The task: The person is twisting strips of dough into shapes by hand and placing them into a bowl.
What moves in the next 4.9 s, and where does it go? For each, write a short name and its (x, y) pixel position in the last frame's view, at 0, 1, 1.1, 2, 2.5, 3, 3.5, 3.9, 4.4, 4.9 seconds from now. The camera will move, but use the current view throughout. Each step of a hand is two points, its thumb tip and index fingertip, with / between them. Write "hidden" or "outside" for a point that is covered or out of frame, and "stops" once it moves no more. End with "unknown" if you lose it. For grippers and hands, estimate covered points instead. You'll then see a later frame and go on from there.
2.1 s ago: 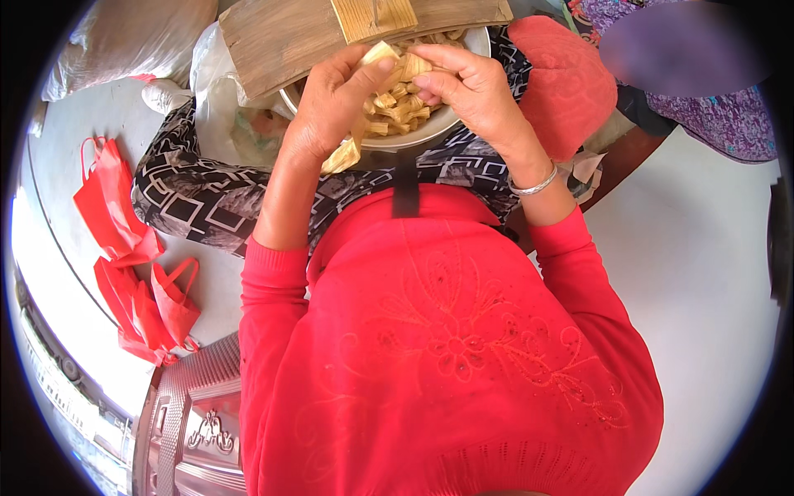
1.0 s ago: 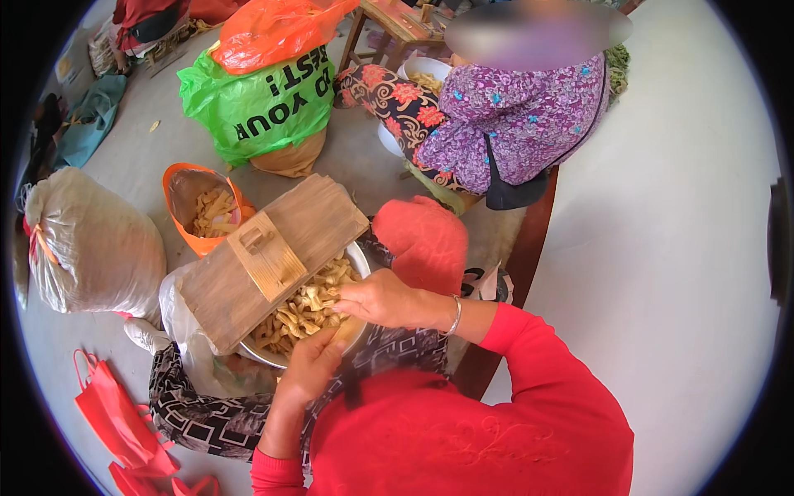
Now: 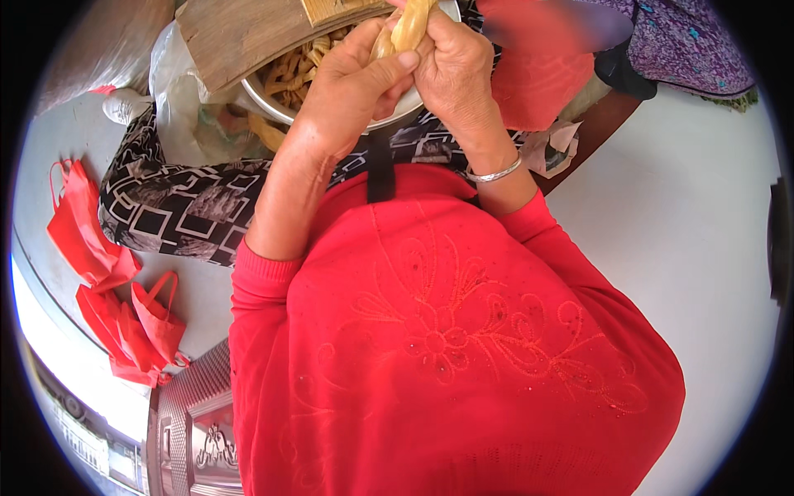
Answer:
long yellow dough strip: (408, 27) (369, 81) (368, 81) (366, 59) (381, 78) (390, 75) (397, 60) (385, 47) outside outside
left hand: (417, 51)/(422, 30) (366, 95)/(364, 60) (370, 95)/(365, 59) (351, 92)/(350, 84) (350, 89)/(348, 78) (378, 84)/(369, 86) (387, 70)/(377, 76) (374, 56)/(373, 73) outside/(311, 0) outside
right hand: (397, 19)/outside (368, 76)/(350, 84) (367, 78)/(350, 84) (414, 17)/(398, 1) (405, 83)/(409, 68) (402, 71)/(391, 67) (412, 46)/(399, 45) (399, 36)/(389, 39) outside outside

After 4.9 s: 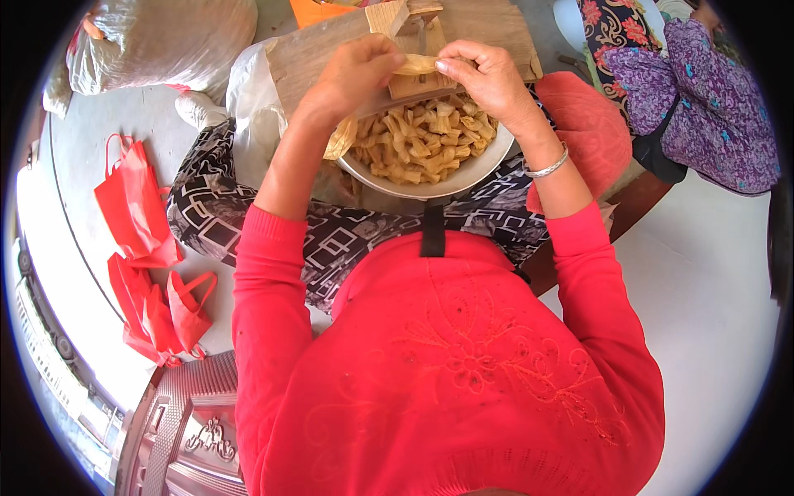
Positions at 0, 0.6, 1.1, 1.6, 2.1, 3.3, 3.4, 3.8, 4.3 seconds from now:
long yellow dough strip: (414, 64) (429, 127) (463, 269) (475, 140) (456, 144) (442, 133) (447, 136) (438, 157) (442, 166)
left hand: (400, 56)/(397, 65) (414, 135)/(420, 130) (456, 246)/(434, 227) (479, 175)/(485, 147) (458, 169)/(454, 173) (435, 131)/(437, 140) (434, 144)/(446, 159) (420, 172)/(417, 164) (427, 177)/(418, 177)
right hand: (439, 64)/(440, 66) (437, 115)/(440, 97) (469, 268)/(489, 264) (469, 132)/(459, 113) (455, 138)/(445, 130) (454, 142)/(444, 133) (453, 133)/(450, 128) (458, 158)/(460, 143) (447, 172)/(463, 161)

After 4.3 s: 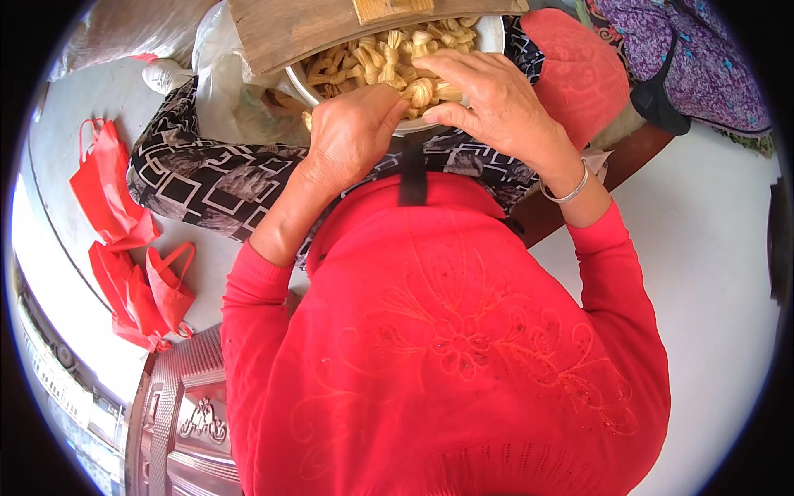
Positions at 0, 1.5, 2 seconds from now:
long yellow dough strip: (419, 93) (435, 100) (431, 106)
left hand: (403, 105)/(392, 107) (449, 111)/(444, 97) (397, 115)/(397, 110)
right hand: (426, 98)/(443, 86) (450, 120)/(471, 109) (457, 125)/(465, 113)

